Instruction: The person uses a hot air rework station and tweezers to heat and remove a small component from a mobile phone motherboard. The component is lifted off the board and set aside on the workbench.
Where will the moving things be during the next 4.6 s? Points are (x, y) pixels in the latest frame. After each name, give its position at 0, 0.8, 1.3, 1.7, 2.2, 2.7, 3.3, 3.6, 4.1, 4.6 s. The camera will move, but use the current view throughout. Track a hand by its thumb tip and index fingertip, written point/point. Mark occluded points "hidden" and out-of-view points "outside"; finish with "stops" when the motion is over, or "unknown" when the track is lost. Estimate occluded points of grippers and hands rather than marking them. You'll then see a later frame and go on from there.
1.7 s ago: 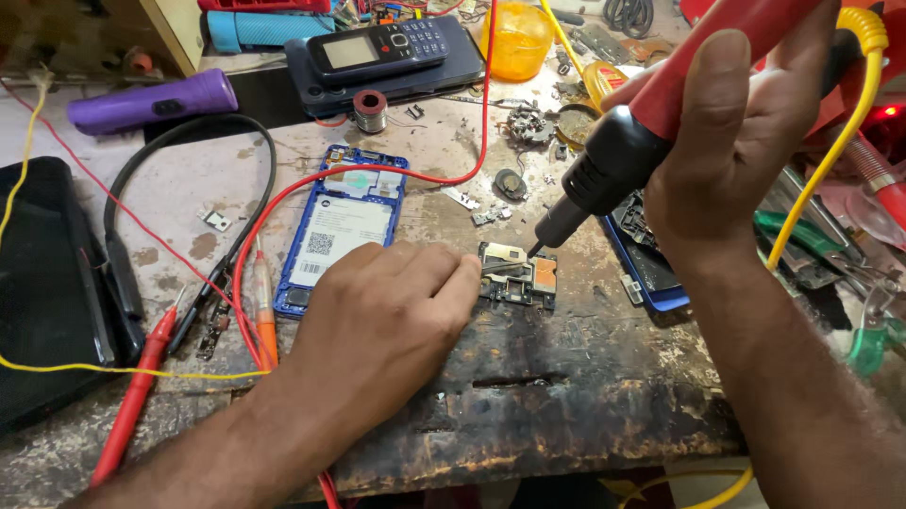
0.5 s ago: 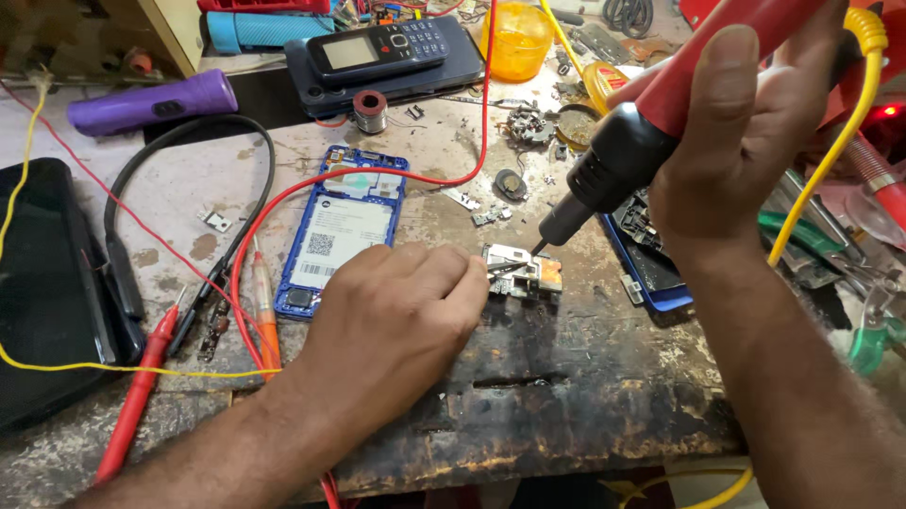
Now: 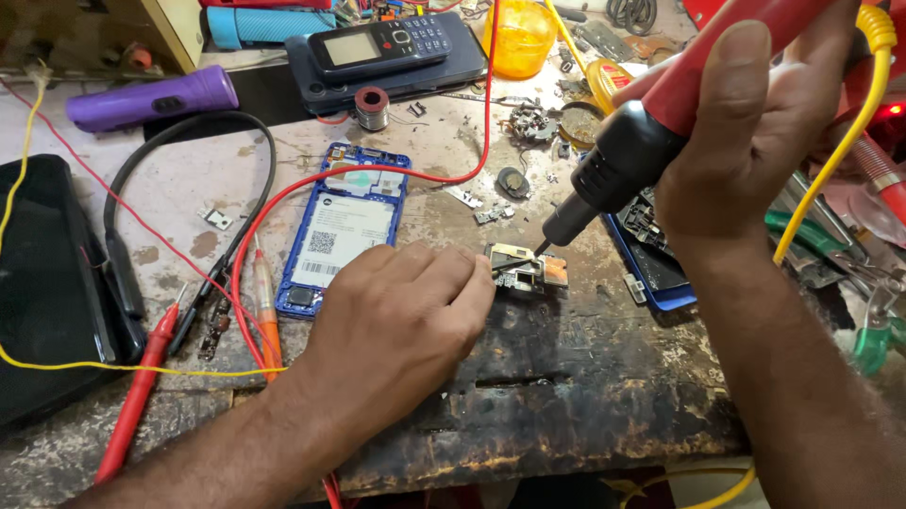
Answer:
left hand: (462, 300)/(473, 270) (460, 303)/(466, 283) stops

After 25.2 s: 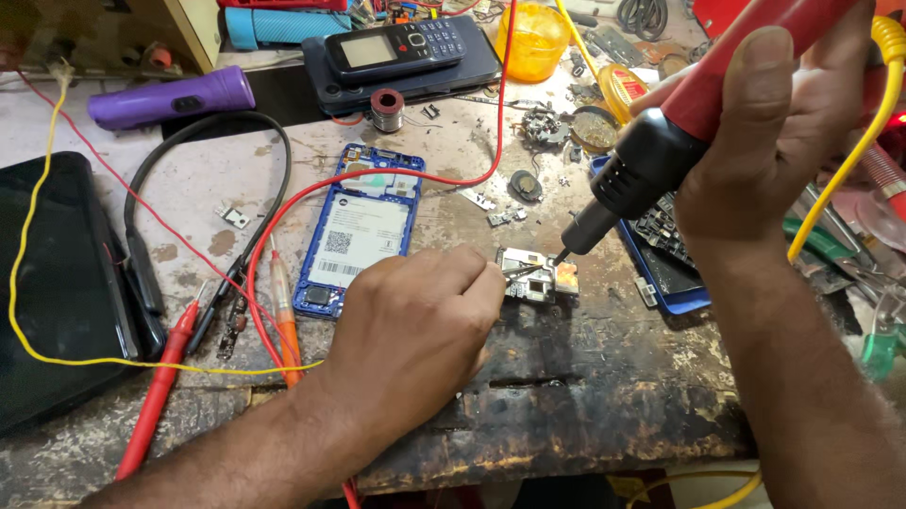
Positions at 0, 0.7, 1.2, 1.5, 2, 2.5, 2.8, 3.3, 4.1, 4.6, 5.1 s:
red and black hot air gun: (674, 126) (674, 129) (675, 128) (676, 129) (679, 128) (688, 119) (690, 117) (701, 111) (697, 113) stops
left hand: (465, 312)/(472, 302) (464, 312)/(468, 304) (466, 312)/(469, 306) (463, 317)/(468, 305) (465, 309)/(472, 301) (480, 307)/(490, 286) (486, 314)/(495, 281) (495, 320)/(504, 289) (496, 321)/(501, 297) stops
right hand: (757, 84)/outside (754, 86)/outside (759, 82)/outside (758, 86)/outside (764, 86)/outside (781, 67)/outside (784, 64)/outside (801, 68)/(803, 12) (791, 63)/outside (791, 60)/outside (784, 62)/outside

